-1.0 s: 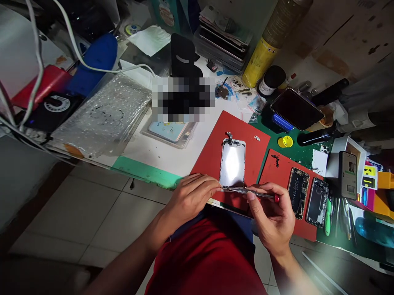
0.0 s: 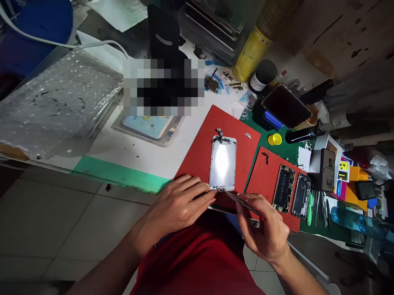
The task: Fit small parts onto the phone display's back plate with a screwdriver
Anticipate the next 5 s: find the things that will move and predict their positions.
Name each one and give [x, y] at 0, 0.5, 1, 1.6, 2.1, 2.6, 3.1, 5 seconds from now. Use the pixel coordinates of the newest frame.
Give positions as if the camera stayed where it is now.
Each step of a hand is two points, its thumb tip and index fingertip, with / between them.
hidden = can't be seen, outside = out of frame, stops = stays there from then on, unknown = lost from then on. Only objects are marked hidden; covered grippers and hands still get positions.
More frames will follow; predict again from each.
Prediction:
silver screwdriver with red cap: [245, 204] [243, 201] [230, 196] hidden hidden hidden [262, 201] hidden
left hand: [210, 197]/[216, 193] [211, 197]/[215, 194] [206, 196]/[208, 201] [194, 196]/[202, 199] unknown
right hand: [241, 209]/[242, 204] [241, 205]/[238, 200] [232, 201]/[228, 204] [222, 197]/[222, 199] [217, 190]/[216, 195] [220, 194]/[220, 196] [254, 196]/[257, 201] [237, 195]/[237, 205]

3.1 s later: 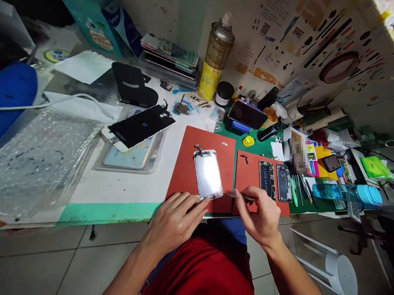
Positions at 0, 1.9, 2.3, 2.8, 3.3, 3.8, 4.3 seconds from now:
silver screwdriver with red cap: [243, 197] hidden [237, 192] [250, 164] [227, 195] [227, 199] [227, 202]
left hand: [202, 210]/[210, 201] [198, 209]/[208, 205] [202, 208]/[210, 198] [200, 207]/[209, 197] [195, 203]/[200, 198] [196, 204]/[199, 205] [197, 205]/[199, 206]
right hand: [236, 195]/[239, 199] [222, 198]/[225, 208] [236, 189]/[236, 193] [249, 163]/[254, 166] [231, 191]/[238, 191] [227, 197]/[236, 196] [226, 204]/[235, 201]

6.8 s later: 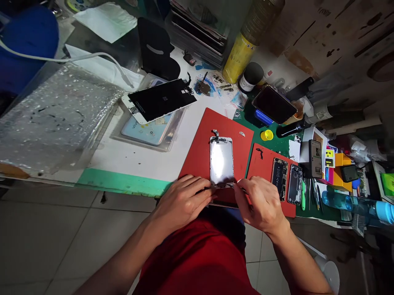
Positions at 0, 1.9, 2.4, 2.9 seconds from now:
silver screwdriver with red cap: [235, 185] [281, 159] [282, 166] [282, 166]
right hand: [239, 189]/[234, 188] [272, 167]/[268, 165] [302, 163]/[310, 161] [308, 165]/[330, 160]

